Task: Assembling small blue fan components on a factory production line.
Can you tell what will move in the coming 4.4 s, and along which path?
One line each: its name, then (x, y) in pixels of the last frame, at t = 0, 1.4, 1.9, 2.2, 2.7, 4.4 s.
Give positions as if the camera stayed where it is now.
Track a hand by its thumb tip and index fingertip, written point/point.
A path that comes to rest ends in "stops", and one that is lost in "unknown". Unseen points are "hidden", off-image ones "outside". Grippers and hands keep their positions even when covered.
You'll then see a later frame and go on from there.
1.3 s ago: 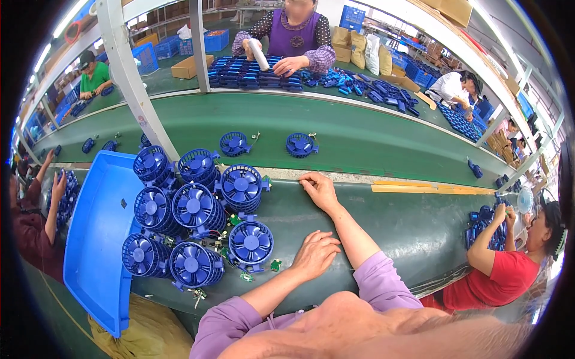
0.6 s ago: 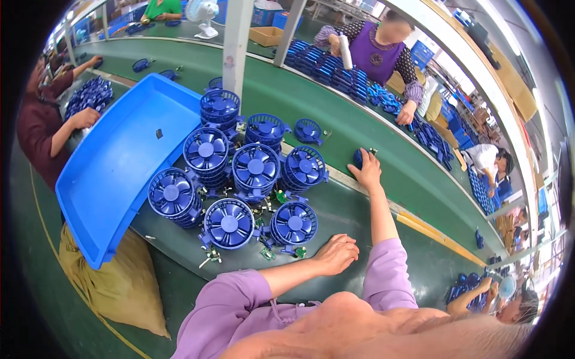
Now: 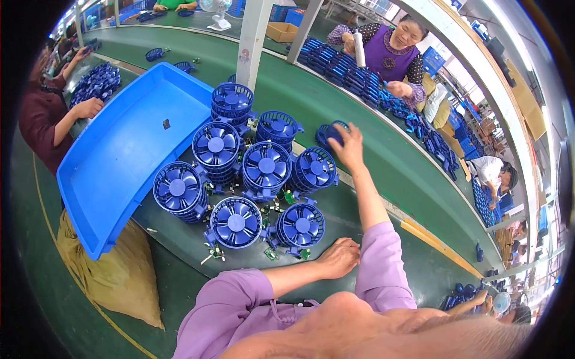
small blue fan head: (338, 133) (335, 202) stops
small blue fan head: (325, 136) (335, 210) hidden hidden hidden hidden
left hand: (354, 263)/(358, 260) (348, 262)/(351, 261) (345, 262)/(349, 261) stops
right hand: (329, 142)/(335, 126) (339, 207)/(344, 188) (359, 195)/(362, 191) (355, 195)/(358, 194) stops

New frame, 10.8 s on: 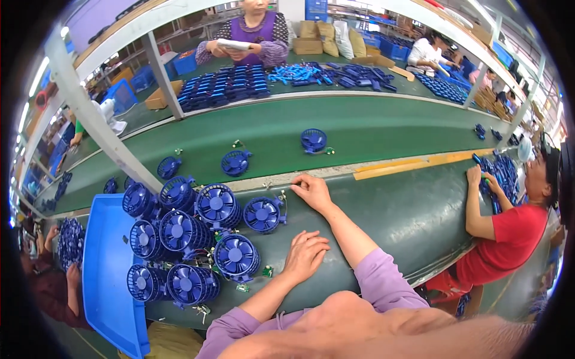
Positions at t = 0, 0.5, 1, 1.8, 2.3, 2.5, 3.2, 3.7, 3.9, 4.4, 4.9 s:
small blue fan head: (313, 140) (313, 140) (313, 140) (313, 140) (313, 140) (313, 140) (313, 140) (361, 135) (356, 135) (280, 151) (209, 151)
small blue fan head: (234, 162) (234, 162) (234, 162) (234, 162) (234, 162) (234, 162) (234, 162) (234, 162) (234, 162) (235, 175) (167, 181)
right hand: (293, 188)/(295, 183) (294, 187)/(296, 182) (294, 187)/(296, 183) (293, 187)/(296, 183) (293, 187)/(296, 184) (293, 187)/(295, 183) (304, 177)/(305, 169) (360, 147)/(369, 129) (363, 144)/(370, 130) (309, 163)/(312, 138) (257, 149)/(258, 123)

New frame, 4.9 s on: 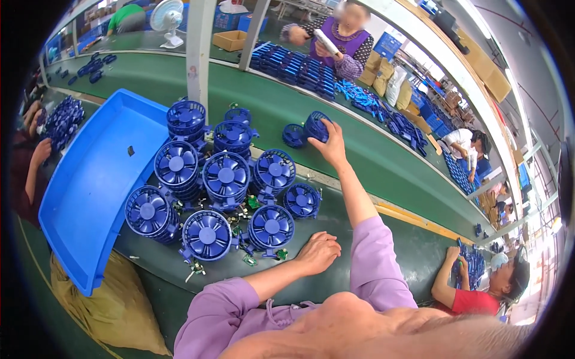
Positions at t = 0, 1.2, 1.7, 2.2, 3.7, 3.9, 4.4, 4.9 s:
small blue fan head: (319, 124) (249, 98) (264, 101) (265, 102) (331, 131) (358, 155) (377, 230) (346, 228)
small blue fan head: (313, 130) (252, 109) (263, 112) (269, 115) (321, 134) (343, 154) (309, 192) (314, 192)
small blue fan head: (295, 136) (249, 114) (259, 118) (266, 121) (309, 142) (330, 160) (304, 198) (310, 200)
left hand: (334, 255)/(336, 254) (338, 254)/(341, 241) (337, 255)/(342, 245) (341, 256)/(344, 244) (335, 256)/(338, 255) stops
right hand: (310, 141)/(323, 121) (253, 134)/(265, 100) (260, 137)/(275, 103) (264, 136)/(279, 104) (311, 150)/(330, 129) (332, 170)/(352, 148) (313, 214)/(322, 175) (320, 199)/(327, 171)

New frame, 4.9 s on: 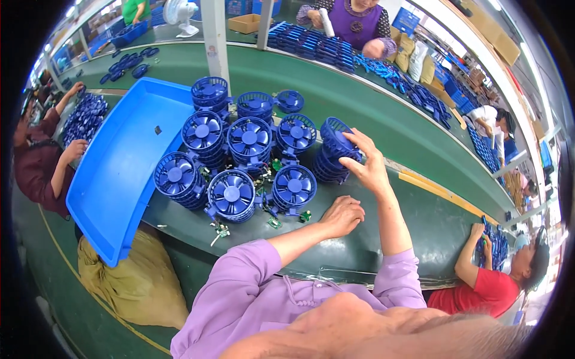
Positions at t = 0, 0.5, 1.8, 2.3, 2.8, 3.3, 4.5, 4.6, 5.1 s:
small blue fan head: (340, 136) (267, 102) hidden hidden hidden hidden hidden hidden hidden
left hand: (357, 221)/(359, 219) (359, 218)/(362, 216) (346, 211)/(350, 210) (344, 196)/(352, 189) (344, 195)/(353, 187) (345, 209)/(353, 192) (396, 210)/(391, 224) (425, 226)/(413, 244) (428, 244)/(415, 253)
right hand: (340, 160)/(346, 134) (273, 135)/(274, 99) (365, 175)/(375, 166) unknown

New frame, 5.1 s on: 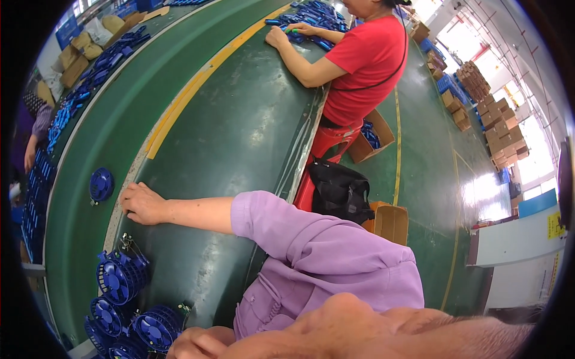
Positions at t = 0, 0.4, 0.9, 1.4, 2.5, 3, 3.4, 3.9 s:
small blue fan head: (101, 184) (101, 184) (101, 184) (101, 184) (128, 134) (115, 162) (114, 163) (111, 169)
left hand: outside outside (386, 350)/(412, 340) outside (178, 215)/(172, 208) (180, 215)/(172, 209) (161, 220)/(133, 223) (157, 235)/(143, 226)
right hand: (131, 219)/(129, 215) (122, 217)/(119, 211) (128, 232)/(124, 226) (140, 228)/(133, 223) (131, 146)/(124, 125) (123, 167)/(114, 152) (119, 174)/(113, 158) (117, 183)/(109, 165)

